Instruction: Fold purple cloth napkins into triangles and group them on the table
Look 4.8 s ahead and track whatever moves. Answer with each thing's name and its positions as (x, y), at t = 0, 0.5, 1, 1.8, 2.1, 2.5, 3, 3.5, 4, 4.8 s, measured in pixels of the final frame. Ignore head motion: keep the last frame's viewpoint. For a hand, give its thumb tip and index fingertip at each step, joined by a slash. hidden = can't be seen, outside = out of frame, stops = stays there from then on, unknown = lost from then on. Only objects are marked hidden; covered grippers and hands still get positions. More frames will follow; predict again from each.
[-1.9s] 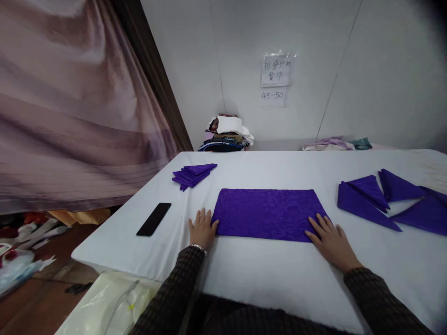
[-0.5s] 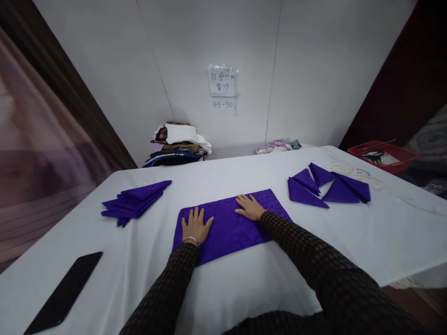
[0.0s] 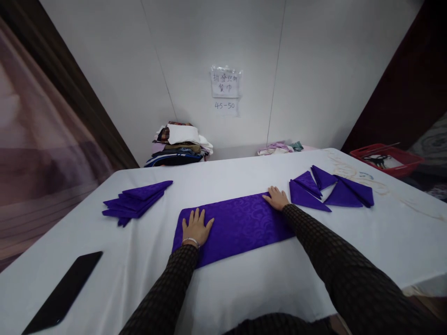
right hand: (262, 197)/(265, 190) (256, 230)/(254, 214) (276, 220)/(276, 208) (279, 222)/(277, 210) (265, 221)/(267, 208) (199, 259)/(204, 235) (282, 223)/(286, 211) (284, 224)/(286, 212) (287, 228)/(284, 218) (228, 232)/(228, 215)

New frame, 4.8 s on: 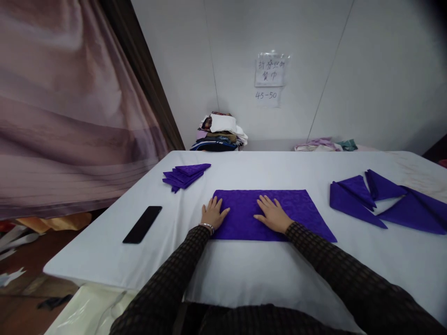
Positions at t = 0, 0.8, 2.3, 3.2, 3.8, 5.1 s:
purple cloth napkin: (265, 213) (265, 213) (257, 211) (274, 211) (280, 211) (280, 211)
left hand: (229, 208)/(222, 199) (232, 202)/(228, 194) (222, 249)/(238, 242) (240, 188)/(252, 206) (256, 202)/(255, 197) (255, 202)/(255, 196)
right hand: (255, 215)/(256, 201) (302, 199)/(306, 191) (294, 230)/(280, 214) (302, 209)/(298, 207) (304, 207)/(303, 203) (312, 202)/(312, 197)

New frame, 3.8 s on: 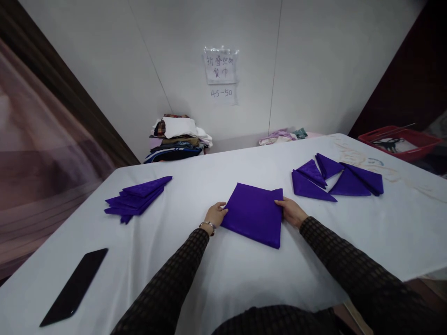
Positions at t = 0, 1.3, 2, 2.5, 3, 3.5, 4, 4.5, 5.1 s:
purple cloth napkin: (254, 213) (254, 212) (242, 225) stops
left hand: (228, 210)/(227, 204) (227, 211)/(227, 203) (210, 214)/(211, 205) (210, 218)/(214, 207) (211, 215)/(211, 205) (212, 214)/(211, 205) (229, 229)/(228, 218) stops
right hand: (274, 203)/(272, 199) (280, 194)/(279, 190) (279, 217)/(280, 220) (277, 217)/(280, 219) (266, 210)/(266, 209) (264, 207)/(264, 208) (265, 206)/(265, 209) (236, 225)/(234, 211) (257, 219)/(258, 204)

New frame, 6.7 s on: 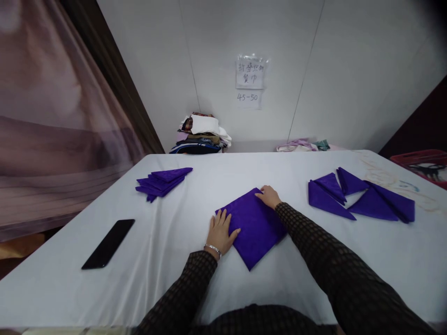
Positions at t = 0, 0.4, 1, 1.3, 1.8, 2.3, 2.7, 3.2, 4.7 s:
left hand: (238, 229)/(231, 215) (238, 229)/(232, 215) (238, 226)/(233, 212) (237, 225)/(231, 211) (241, 227)/(234, 211) (241, 227)/(235, 212) (241, 227)/(235, 211) (259, 245)/(253, 221) (243, 259)/(245, 260)
right hand: (256, 194)/(260, 191) (255, 191)/(256, 193) (256, 189)/(254, 193) (255, 189)/(254, 191) (256, 188)/(254, 188) (241, 208)/(241, 197) (246, 230)/(244, 211) (248, 242)/(245, 222) (295, 229)/(286, 227)

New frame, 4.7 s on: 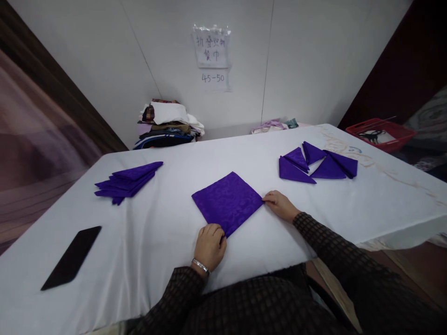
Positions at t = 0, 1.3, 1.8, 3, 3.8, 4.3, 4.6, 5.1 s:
left hand: (222, 237)/(224, 238) (212, 212)/(202, 201) (219, 217)/(210, 202) stops
right hand: (267, 202)/(260, 201) (251, 233)/(242, 220) (251, 233)/(241, 218) (236, 181)/(237, 182) (237, 179)/(237, 180) (238, 179)/(237, 180) (240, 179)/(239, 180) (215, 194)/(213, 183)

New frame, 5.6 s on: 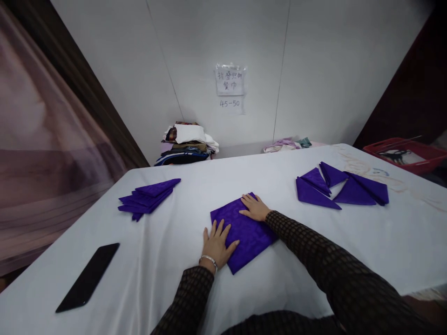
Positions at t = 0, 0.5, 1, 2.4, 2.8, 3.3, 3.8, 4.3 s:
purple cloth napkin: (244, 229) (244, 229) (244, 229) (237, 217) (239, 215) (241, 213) stops
left hand: (237, 241)/(230, 225) (234, 241)/(230, 224) (231, 222)/(223, 211) (217, 193)/(214, 187) (244, 193)/(245, 189) (248, 192)/(249, 192) (250, 191)/(251, 192) (242, 191)/(243, 190)
right hand: (239, 212)/(239, 200) (238, 263)/(233, 235) (239, 262)/(233, 236) (264, 205)/(262, 200) (256, 192)/(255, 192) stops

